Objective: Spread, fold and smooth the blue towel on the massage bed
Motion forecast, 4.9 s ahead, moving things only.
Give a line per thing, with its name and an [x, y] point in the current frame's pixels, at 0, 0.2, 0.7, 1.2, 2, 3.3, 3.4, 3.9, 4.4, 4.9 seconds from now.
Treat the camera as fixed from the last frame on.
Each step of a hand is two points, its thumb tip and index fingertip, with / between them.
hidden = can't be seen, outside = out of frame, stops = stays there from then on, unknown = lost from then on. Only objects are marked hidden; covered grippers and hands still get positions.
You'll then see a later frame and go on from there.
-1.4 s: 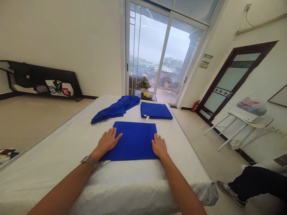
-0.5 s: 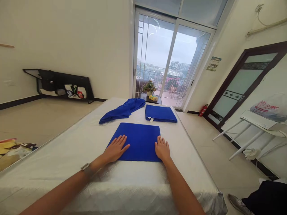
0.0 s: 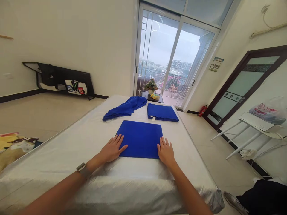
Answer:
blue towel: [139, 138] [139, 138] [138, 137] [139, 138] [137, 137] [139, 140] [139, 139] [138, 147] [140, 141] [139, 140]
left hand: [125, 147]/[124, 137] [137, 147]/[135, 138] [152, 153]/[152, 142] [123, 152]/[121, 139] [155, 145]/[154, 136] [126, 136]/[123, 129] [125, 136]/[122, 130] [149, 135]/[145, 129] [146, 134]/[143, 128] [131, 130]/[127, 125]
right hand: [158, 145]/[160, 138] [157, 150]/[160, 142] [158, 150]/[160, 142] [157, 150]/[160, 143] [157, 141]/[159, 135] [156, 134]/[159, 130] stops

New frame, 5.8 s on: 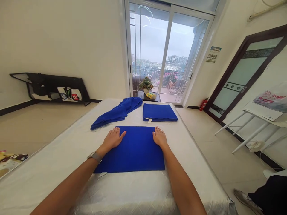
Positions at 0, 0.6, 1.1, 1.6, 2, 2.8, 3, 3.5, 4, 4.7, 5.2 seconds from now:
left hand: [127, 133]/[121, 128] [142, 131]/[139, 126] [126, 130]/[120, 126] [125, 130]/[120, 126] [134, 133]/[132, 125] [124, 138]/[119, 131] [123, 138]/[117, 131] [122, 138]/[116, 130] [157, 145]/[155, 137] [119, 149]/[115, 139] [158, 158]/[158, 146]
right hand: [154, 132]/[156, 127] [154, 132]/[156, 127] [154, 132]/[156, 127] [155, 136]/[158, 130] [154, 136]/[157, 131] [154, 137]/[157, 131] [154, 136]/[157, 131] [154, 142]/[157, 136] unknown

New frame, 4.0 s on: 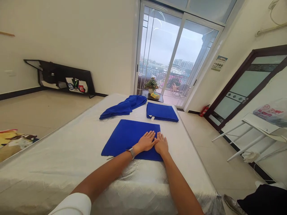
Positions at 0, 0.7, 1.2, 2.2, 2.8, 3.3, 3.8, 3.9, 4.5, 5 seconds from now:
blue towel: [135, 137] [138, 138] [135, 136] [136, 136] [136, 138] [135, 139] [136, 139] [136, 138] [139, 139] [153, 157]
left hand: [157, 140]/[156, 133] [123, 139]/[120, 131] [158, 151]/[158, 141] [156, 158]/[158, 146] [110, 157]/[113, 144] [109, 158]/[111, 154] unknown

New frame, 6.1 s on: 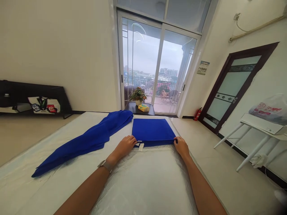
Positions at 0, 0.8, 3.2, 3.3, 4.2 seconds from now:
blue towel: [90, 138] [79, 141] hidden hidden hidden
left hand: [136, 142]/[137, 143] [109, 142]/[105, 141] unknown
right hand: [176, 141]/[174, 139] [162, 143]/[161, 137] [81, 187]/[79, 188] outside unknown

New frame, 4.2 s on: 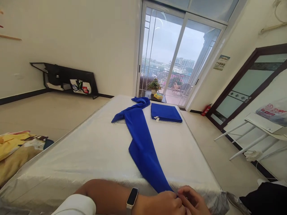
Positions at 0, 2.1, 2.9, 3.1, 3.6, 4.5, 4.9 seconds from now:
blue towel: [143, 149] [178, 184] [142, 168] [144, 165] [145, 143] [141, 141] [143, 139]
left hand: outside [134, 141]/[135, 139] [90, 112]/[87, 110] [103, 114]/[102, 114] [114, 119]/[114, 120] [114, 113]/[112, 111] [100, 140]/[94, 142]

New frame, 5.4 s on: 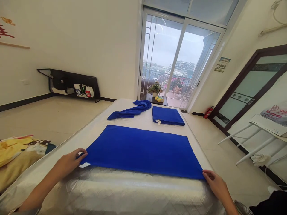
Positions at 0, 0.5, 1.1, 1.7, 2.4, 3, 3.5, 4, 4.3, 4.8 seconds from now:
right hand: [203, 171]/[202, 172] [164, 143]/[162, 140] [150, 137]/[152, 132] [181, 140]/[185, 137] [148, 136]/[151, 132] [179, 139]/[183, 136] unknown

